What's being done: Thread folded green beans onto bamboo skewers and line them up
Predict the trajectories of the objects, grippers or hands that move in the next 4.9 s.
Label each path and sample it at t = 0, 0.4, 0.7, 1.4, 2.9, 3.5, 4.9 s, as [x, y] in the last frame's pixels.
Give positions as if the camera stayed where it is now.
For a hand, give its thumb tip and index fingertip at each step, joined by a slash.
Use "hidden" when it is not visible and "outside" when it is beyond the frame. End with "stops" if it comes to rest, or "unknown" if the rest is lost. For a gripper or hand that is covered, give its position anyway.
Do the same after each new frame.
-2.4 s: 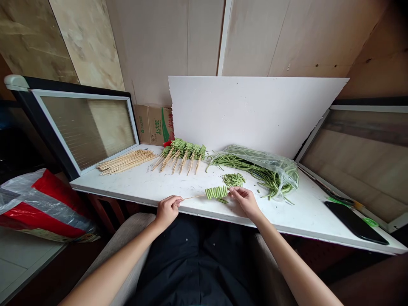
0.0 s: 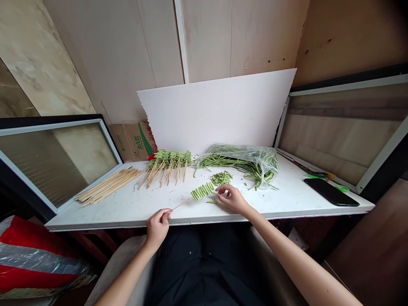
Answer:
right hand: [218, 195]/[215, 192] [221, 186]/[218, 188] [221, 186]/[219, 187] [220, 187]/[219, 188] stops

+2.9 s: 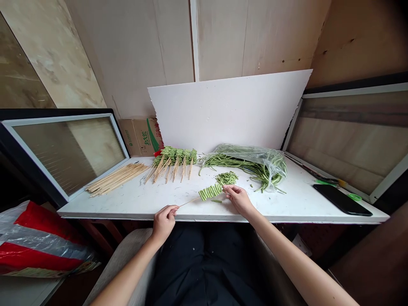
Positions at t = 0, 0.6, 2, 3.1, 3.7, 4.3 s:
bamboo skewer threaded with green beans: [203, 195] [203, 195] [206, 192] [201, 186] [189, 188] [183, 197]
left hand: [173, 208]/[179, 209] [173, 208]/[178, 208] [172, 203]/[176, 206] [161, 202]/[166, 203] [150, 200]/[156, 201] [152, 199]/[156, 201]
right hand: [225, 186]/[224, 189] [223, 188]/[222, 189] [223, 188]/[225, 186] [227, 183]/[224, 185] [224, 186]/[223, 192] [196, 205]/[192, 199]

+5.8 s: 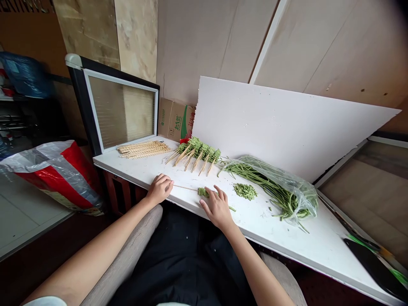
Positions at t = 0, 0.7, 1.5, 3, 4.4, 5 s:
bamboo skewer threaded with green beans: [200, 191] [201, 191] [201, 191] [200, 191] [179, 149] [183, 146]
left hand: [172, 182]/[174, 185] [187, 258]/[192, 251] [187, 254]/[191, 252] [174, 183]/[172, 187] [163, 150]/[163, 152] [169, 151]/[169, 154]
right hand: [202, 200]/[205, 188] [203, 199]/[204, 192] [204, 199]/[203, 195] [219, 192]/[215, 191] [248, 191]/[243, 190] [247, 190]/[242, 189]

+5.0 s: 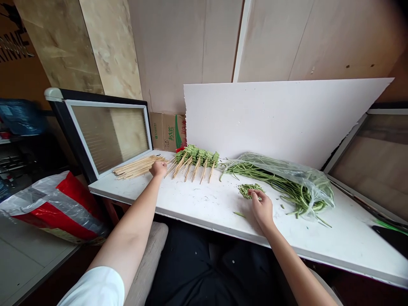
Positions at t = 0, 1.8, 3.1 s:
left hand: [165, 164]/[166, 167] [170, 167]/[167, 170] [179, 189]/[180, 189]

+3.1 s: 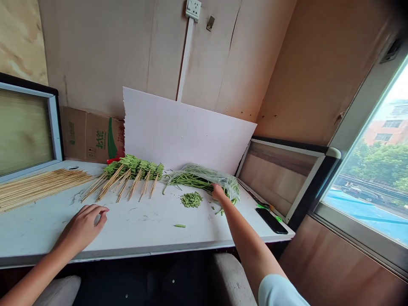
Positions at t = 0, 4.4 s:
left hand: [106, 213]/[108, 213] [114, 211]/[118, 212]

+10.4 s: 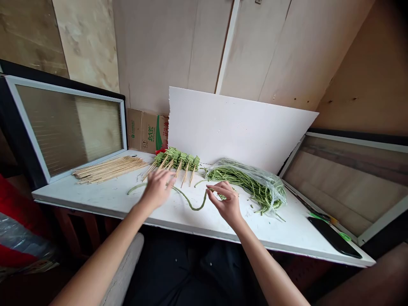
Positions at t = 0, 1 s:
left hand: [174, 179]/[176, 176] [196, 200]/[197, 201]
right hand: [208, 191]/[205, 188] [206, 199]/[200, 201]

